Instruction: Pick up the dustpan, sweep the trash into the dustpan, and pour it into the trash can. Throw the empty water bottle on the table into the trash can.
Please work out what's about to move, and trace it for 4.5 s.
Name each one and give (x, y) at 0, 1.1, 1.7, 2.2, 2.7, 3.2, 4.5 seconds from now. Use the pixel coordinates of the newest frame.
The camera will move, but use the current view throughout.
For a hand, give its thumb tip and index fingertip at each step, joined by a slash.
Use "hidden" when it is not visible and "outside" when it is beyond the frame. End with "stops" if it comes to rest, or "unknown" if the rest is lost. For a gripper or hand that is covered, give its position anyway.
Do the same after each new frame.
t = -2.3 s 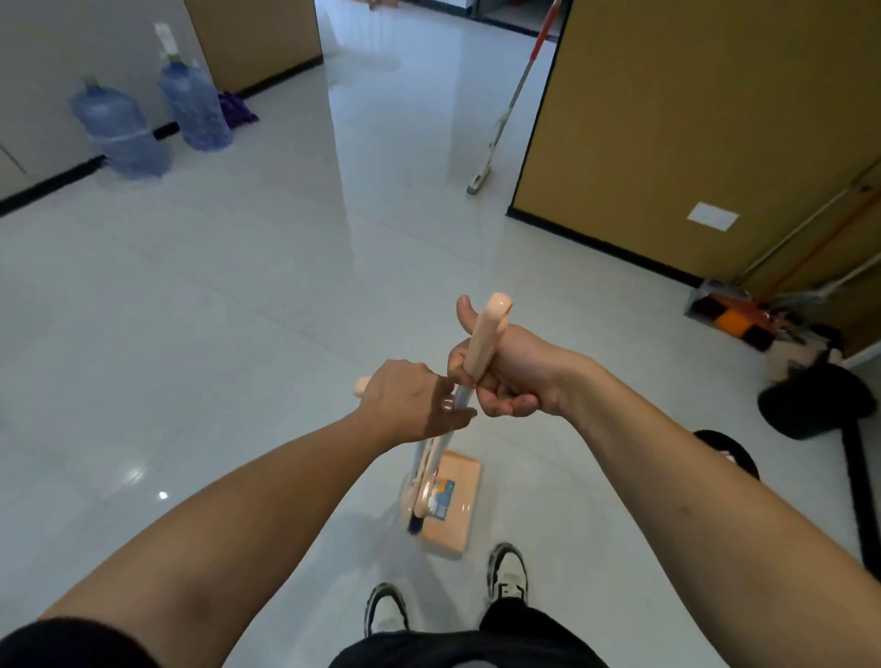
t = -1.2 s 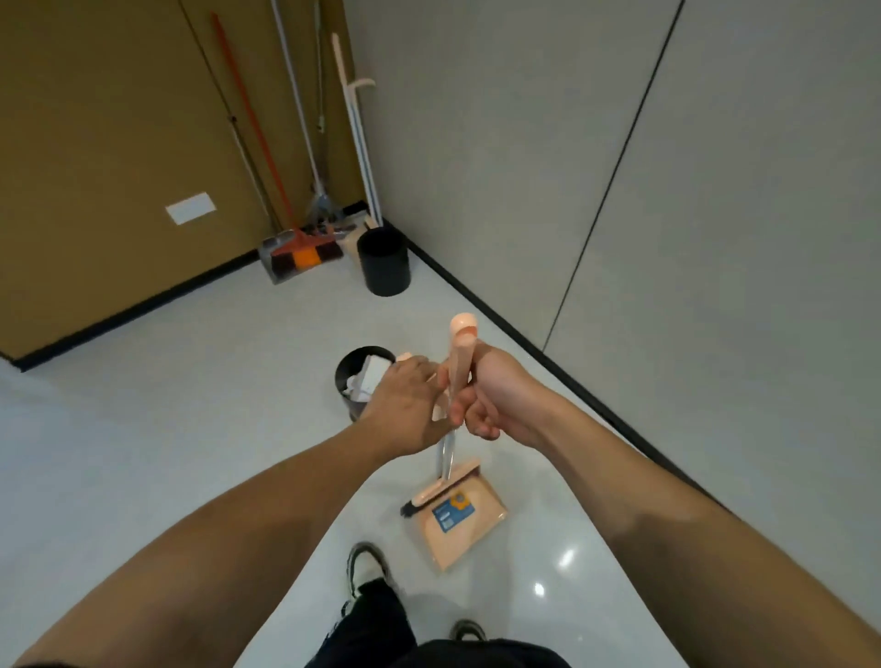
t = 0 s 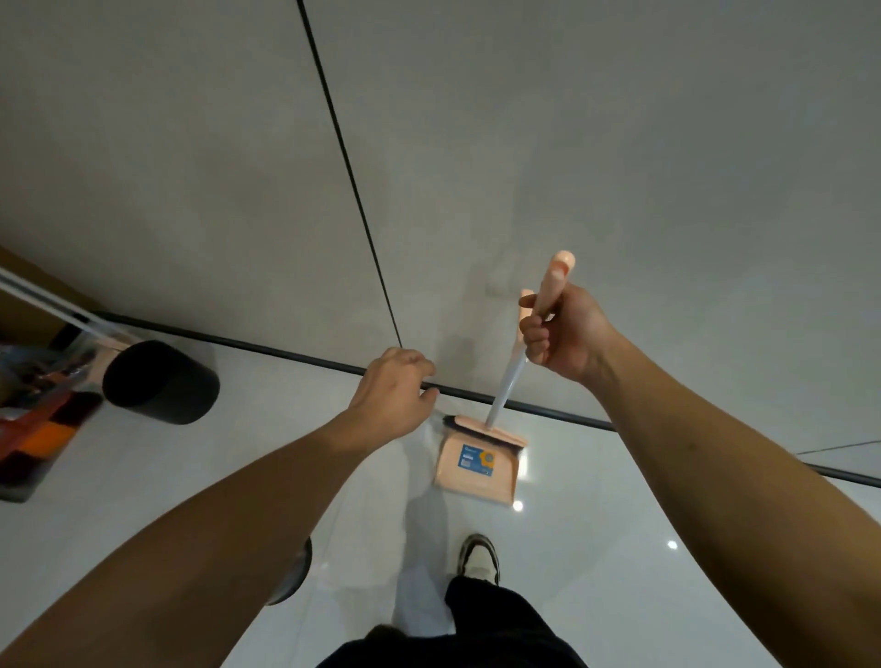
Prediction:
peach long-handled dustpan: (479, 463) (465, 448) stops
left hand: (433, 385)/(432, 367) (733, 562)/(755, 536) unknown
right hand: (541, 289)/(528, 307) (740, 631)/(800, 612) unknown

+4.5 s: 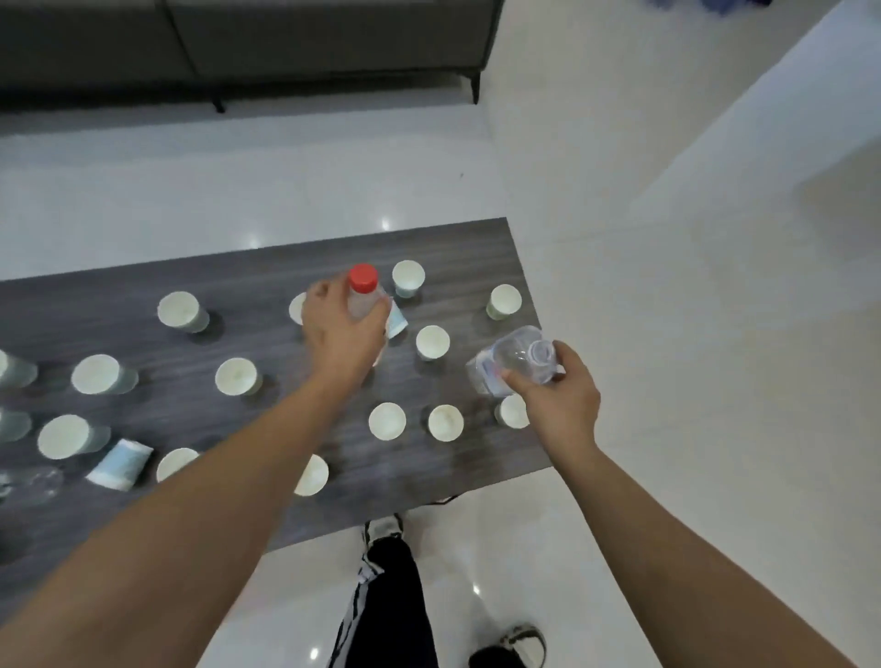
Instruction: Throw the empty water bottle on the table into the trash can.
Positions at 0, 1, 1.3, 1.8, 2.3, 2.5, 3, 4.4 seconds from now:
red-capped water bottle: (366, 303) hidden hidden hidden outside outside outside outside
large clear bottle with blue label: (512, 361) hidden hidden hidden outside outside outside outside

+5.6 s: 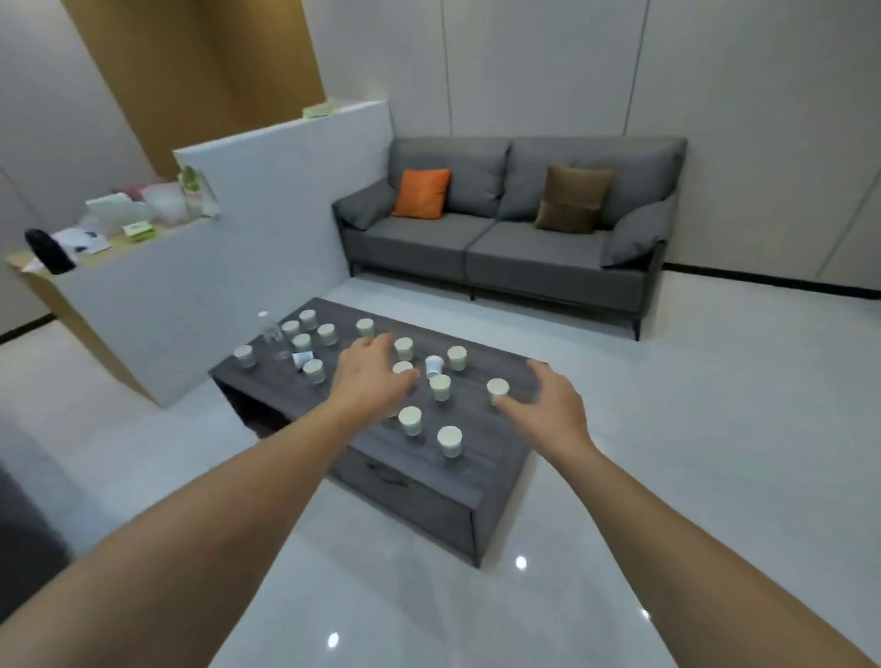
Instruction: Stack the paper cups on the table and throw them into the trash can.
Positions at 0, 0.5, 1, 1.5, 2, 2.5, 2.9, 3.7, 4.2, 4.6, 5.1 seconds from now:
paper cup: (450, 441) (450, 441) (450, 441) (450, 441) (430, 411) (407, 413) (380, 397) (342, 399) (403, 414) (453, 431) (472, 411)
paper cup: (402, 370) (402, 370) (402, 370) (402, 370) (402, 370) (402, 370) (402, 370) (402, 370) (402, 370) (413, 378) (448, 392)
left hand: (416, 368)/(393, 335) (342, 386)/(318, 376) (343, 385)/(329, 380) (345, 417)/(339, 412) (350, 431)/(344, 429) (353, 402)/(346, 397) (346, 411)/(339, 406) (332, 418)/(324, 415) (384, 377)/(378, 372) (417, 375)/(415, 367) (452, 392)/(450, 380)
right hand: (494, 395)/(527, 360) (420, 382)/(433, 368) (416, 406)/(435, 398) (422, 434)/(448, 426) (420, 411)/(434, 401) (402, 414)/(411, 403) (378, 398)/(382, 387) (341, 405)/(338, 393) (402, 416)/(402, 410) (443, 434)/(453, 425) (460, 412)/(474, 403)

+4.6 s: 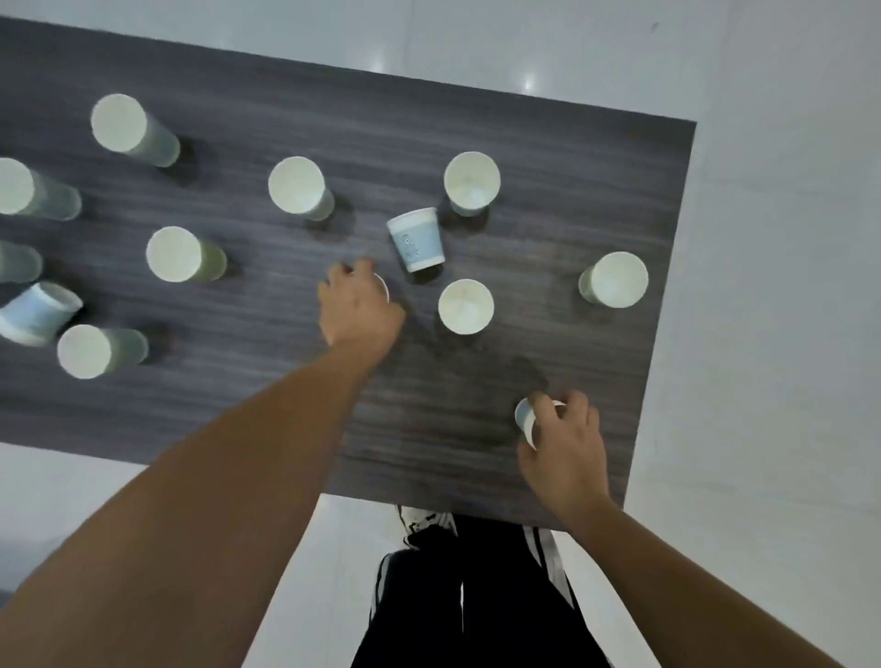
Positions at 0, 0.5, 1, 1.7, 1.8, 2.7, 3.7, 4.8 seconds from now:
paper cup: (537, 419) (588, 390) (595, 273) (592, 276) (590, 277) (369, 334) (170, 270) (212, 157)
paper cup: (376, 289) (485, 311) (468, 201) (382, 156) (381, 189) (282, 325) (93, 355) (37, 233)
paper cup: (465, 307) (490, 315) (478, 194) hidden hidden hidden hidden hidden
paper cup: (615, 280) (615, 280) (589, 279) (583, 279) (582, 281) (351, 346) (164, 276) (202, 144)
paper cup: (471, 183) (471, 183) (471, 183) (394, 157) (391, 199) hidden hidden hidden
paper cup: (417, 240) (417, 240) (417, 240) (417, 240) (417, 240) (300, 337) hidden hidden
paper cup: (183, 255) (183, 255) (183, 255) (183, 255) (183, 255) (183, 255) (173, 281) hidden
paper cup: (38, 313) (38, 313) (38, 313) (38, 313) (38, 313) (38, 313) (38, 313) (97, 240)
left hand: (394, 300)/(369, 262) (506, 326)/(485, 284) (490, 215)/(455, 171) (391, 174)/(374, 131) (385, 199)/(376, 167) (289, 316)/(271, 304) (89, 355)/(66, 339) (36, 231)/(13, 209)
right hand: (526, 447)/(533, 407) (560, 404)/(591, 374) (574, 294)/(598, 260) (572, 290)/(602, 261) (572, 289)/(600, 262) (347, 344)/(364, 311) (165, 294)/(162, 249) (187, 175)/(209, 122)

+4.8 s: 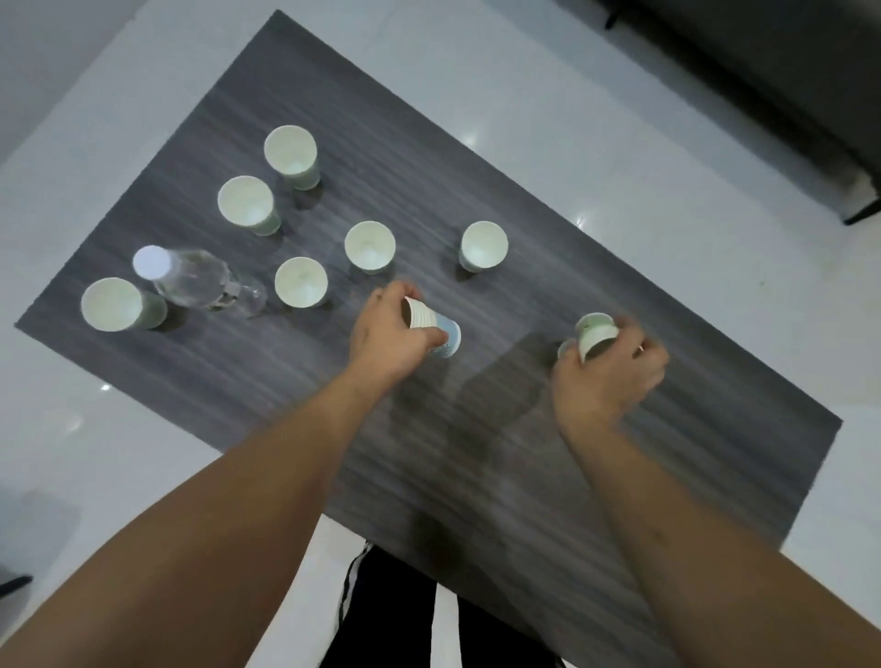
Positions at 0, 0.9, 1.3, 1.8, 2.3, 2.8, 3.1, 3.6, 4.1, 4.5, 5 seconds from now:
paper cup: (600, 342) (574, 356) (527, 362) (417, 411) (284, 296) (282, 256) (235, 218) (303, 291) (366, 269) (362, 257) (280, 290)
paper cup: (424, 322) (483, 271) (451, 357) (335, 441) (82, 343) (115, 309) (113, 289) (198, 138) (301, 179) (289, 264) (191, 334)
paper cup: (369, 247) (369, 247) (369, 247) (369, 247) (369, 247) (369, 247) (369, 247) (369, 247) (369, 247) (356, 260) (235, 306)
paper cup: (301, 282) (301, 282) (301, 282) (301, 282) (293, 294) (289, 238) hidden hidden hidden hidden hidden
paper cup: (249, 205) (249, 205) (249, 205) (249, 205) (249, 205) (249, 205) (233, 220) (304, 279) (363, 242) hidden hidden
paper cup: (293, 156) (293, 156) (293, 156) (293, 156) (293, 156) (293, 156) (293, 156) (293, 156) (310, 185) hidden hidden
paper cup: (121, 306) (121, 306) (121, 306) (121, 306) (121, 306) (134, 307) (167, 250) (227, 143) hidden hidden hidden
left hand: (446, 333)/(424, 301) (474, 293)/(481, 254) (452, 374)/(443, 336) (351, 452)/(321, 419) (106, 331)/(53, 324) (138, 312)/(96, 292) (127, 289)/(101, 274) (222, 146)/(191, 113) (292, 200)/(300, 160) (285, 287)/(283, 238) (206, 362)/(177, 313)
right hand: (577, 346)/(621, 325) (563, 375)/(579, 344) (523, 384)/(527, 345) (410, 430)/(412, 391) (270, 318)/(288, 271) (244, 257)/(300, 224) (220, 240)/(237, 189) (289, 310)/(314, 274) (341, 281)/(380, 242) (352, 279)/(369, 240) (240, 315)/(270, 273)

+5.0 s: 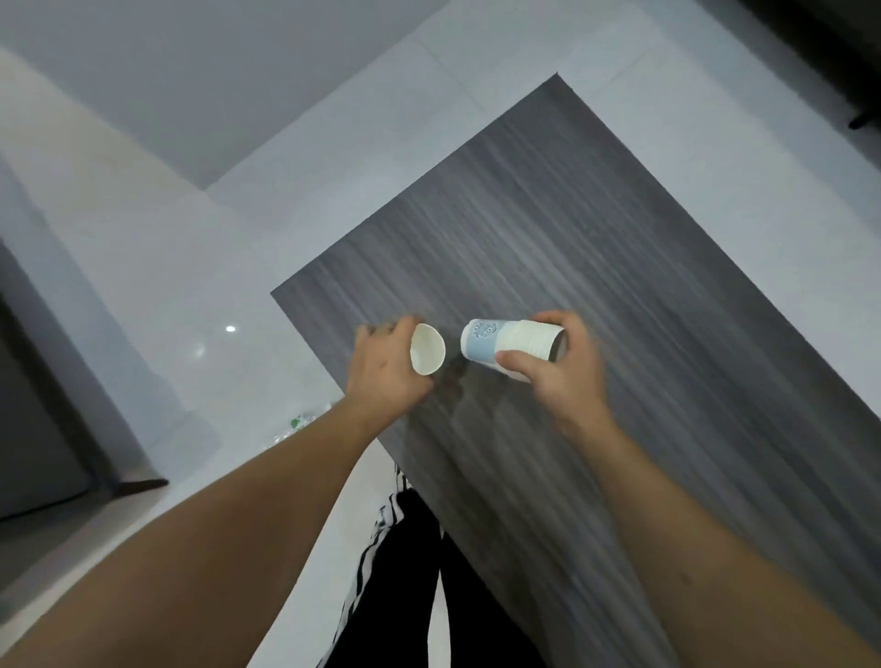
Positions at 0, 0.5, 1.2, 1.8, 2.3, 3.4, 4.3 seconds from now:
white-capped bottle with green label: (300, 424) (300, 424) (300, 424) (218, 509) outside hidden hidden
paper cup: (540, 344) (302, 416) (219, 526) (171, 572) outside hidden hidden
paper cup: (425, 350) (290, 441) hidden hidden hidden hidden hidden
left hand: (430, 379)/(419, 327) (293, 468)/(282, 423) (236, 537)/(217, 536) (202, 578)/(176, 584) outside unknown
right hand: (500, 358)/(529, 323) (275, 456)/(289, 397) (269, 466)/(296, 463) (207, 532)/(224, 503) outside unknown

